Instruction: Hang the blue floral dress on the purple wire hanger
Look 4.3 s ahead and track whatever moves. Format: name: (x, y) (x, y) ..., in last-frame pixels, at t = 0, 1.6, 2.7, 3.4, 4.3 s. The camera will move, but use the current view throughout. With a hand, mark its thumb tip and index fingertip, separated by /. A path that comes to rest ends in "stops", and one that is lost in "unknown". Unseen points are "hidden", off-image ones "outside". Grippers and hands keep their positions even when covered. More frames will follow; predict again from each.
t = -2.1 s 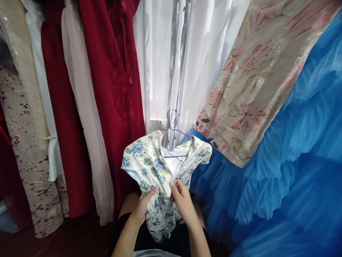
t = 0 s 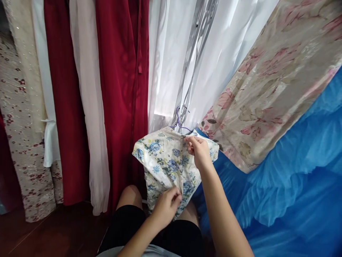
blue floral dress: (171, 168) (167, 180) (183, 207) (191, 195) (177, 174)
left hand: (180, 195)/(181, 200) (141, 162)/(141, 161) (181, 193)/(179, 191) (182, 191)/(175, 196) (140, 159)/(142, 163)
right hand: (186, 137)/(186, 142) (185, 174)/(183, 182) (205, 182)/(202, 189) (220, 172)/(220, 174) (199, 140)/(197, 141)

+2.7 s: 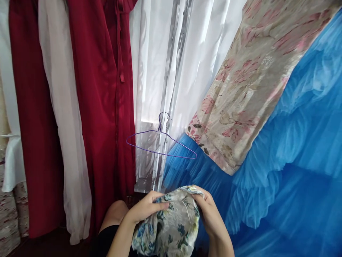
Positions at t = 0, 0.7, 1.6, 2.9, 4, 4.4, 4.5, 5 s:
blue floral dress: (170, 221) (179, 206) (164, 184) (150, 189) (103, 211) (104, 198) (104, 201) (159, 176)
purple wire hanger: (161, 141) (161, 141) (161, 141) (158, 141) (113, 169) (148, 163) (150, 167) (178, 134)
left hand: (168, 205)/(167, 203) (169, 203)/(162, 210) (124, 172)/(127, 176) (128, 141)/(125, 150) unknown
right hand: (189, 191)/(188, 198) (206, 177)/(206, 179) (184, 147)/(182, 147) (200, 154)/(192, 156) (160, 199)/(160, 162) (176, 186)/(180, 154) (178, 189)/(180, 160) (197, 159)/(203, 148)

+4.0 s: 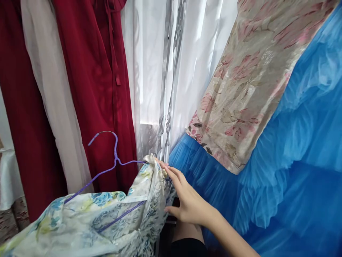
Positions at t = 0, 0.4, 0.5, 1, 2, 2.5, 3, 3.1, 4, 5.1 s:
blue floral dress: (110, 225) (110, 210) (110, 213) (164, 180) (162, 187) (166, 189) (164, 187) (163, 185) (164, 181) (174, 181)
purple wire hanger: (116, 178) (152, 168) (154, 172) (180, 135) (171, 146) stops
right hand: (168, 205)/(165, 167) (183, 190)/(184, 157) (185, 192)/(185, 163) (202, 159)/(207, 148) (173, 202)/(174, 214) (183, 201)/(184, 215) (181, 206)/(183, 221) (178, 206)/(180, 221) (174, 176)/(180, 187) (178, 151)/(180, 158)

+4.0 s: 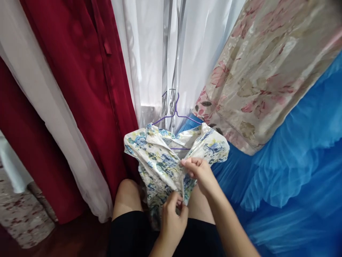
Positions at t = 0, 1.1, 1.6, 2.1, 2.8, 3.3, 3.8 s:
blue floral dress: (170, 166) (183, 166) (177, 154) (186, 167) (196, 188) (188, 211) (197, 221)
left hand: (183, 207)/(184, 208) (183, 135)/(183, 136) (121, 122)/(122, 128) unknown
right hand: (182, 160)/(189, 171) (186, 133)/(189, 141) (170, 164)/(175, 172) (200, 172)/(199, 180) (198, 174)/(190, 181) (195, 236)/(187, 238) (233, 244)/(229, 229)

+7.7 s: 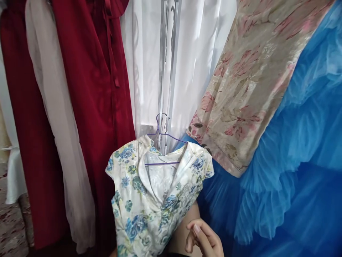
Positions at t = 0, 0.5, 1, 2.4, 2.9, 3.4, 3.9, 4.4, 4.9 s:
blue floral dress: hidden (147, 188) (149, 184) (151, 180) (158, 185) (162, 187) (155, 187) (147, 184) (150, 188)

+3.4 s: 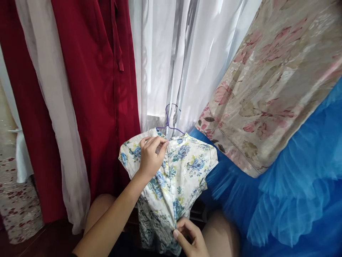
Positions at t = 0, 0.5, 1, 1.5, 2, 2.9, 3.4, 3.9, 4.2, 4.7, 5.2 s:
blue floral dress: (168, 182) (162, 182) (154, 178) (156, 182) (158, 182) (184, 237) (176, 241) (198, 202) (172, 193) (154, 179) (160, 186)
purple wire hanger: (169, 130) (169, 130) (169, 130) (169, 130) (169, 130) (169, 130) (169, 130) (169, 130) (169, 130) (169, 130) (164, 136)
left hand: (168, 142)/(168, 145) (164, 155)/(174, 152) (159, 143)/(163, 137) (147, 133)/(146, 131) (118, 161)/(112, 160) (171, 255)/(174, 239) (135, 223)/(135, 223) (172, 217)/(166, 220) (145, 192)/(147, 196) (122, 140)/(125, 141) (133, 130)/(127, 131)
right hand: (175, 232)/(176, 234) (170, 154)/(165, 161) (164, 150)/(160, 154) (159, 165)/(157, 172) (162, 182)/(159, 190) (190, 222)/(185, 225) outside/(202, 245) (213, 145)/(215, 147) (187, 137)/(190, 140) (187, 140)/(185, 142) unknown

